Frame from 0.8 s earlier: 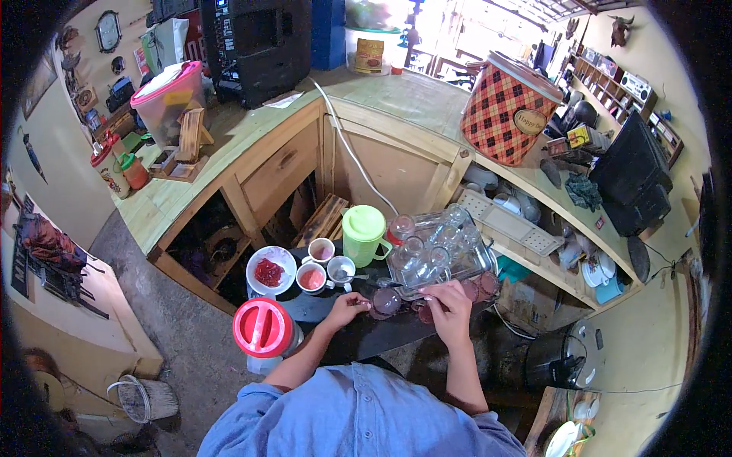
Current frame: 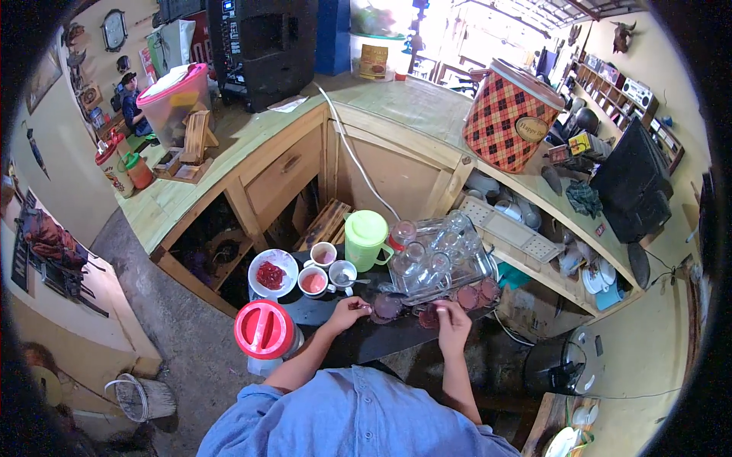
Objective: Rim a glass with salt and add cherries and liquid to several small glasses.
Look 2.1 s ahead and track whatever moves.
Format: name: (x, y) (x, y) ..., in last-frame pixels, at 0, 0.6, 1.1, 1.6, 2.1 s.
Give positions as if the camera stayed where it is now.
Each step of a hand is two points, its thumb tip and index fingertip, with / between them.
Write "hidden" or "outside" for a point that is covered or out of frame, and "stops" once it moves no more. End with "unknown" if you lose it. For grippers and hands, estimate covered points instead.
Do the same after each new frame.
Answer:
glass mug with purple drink: (385, 306) (358, 323) (354, 328) (371, 330) (401, 332)
metal spoon: (421, 303) (392, 296) (368, 295) stops
left hand: (371, 311)/(369, 308) (347, 335)/(343, 335) (351, 346)/(336, 328) (365, 345)/(353, 329) (393, 346)/(383, 329)
right hand: (441, 308)/(440, 302) (402, 305)/(401, 301) (380, 331)/(377, 320) (406, 365)/(404, 355) (421, 379)/(420, 370)

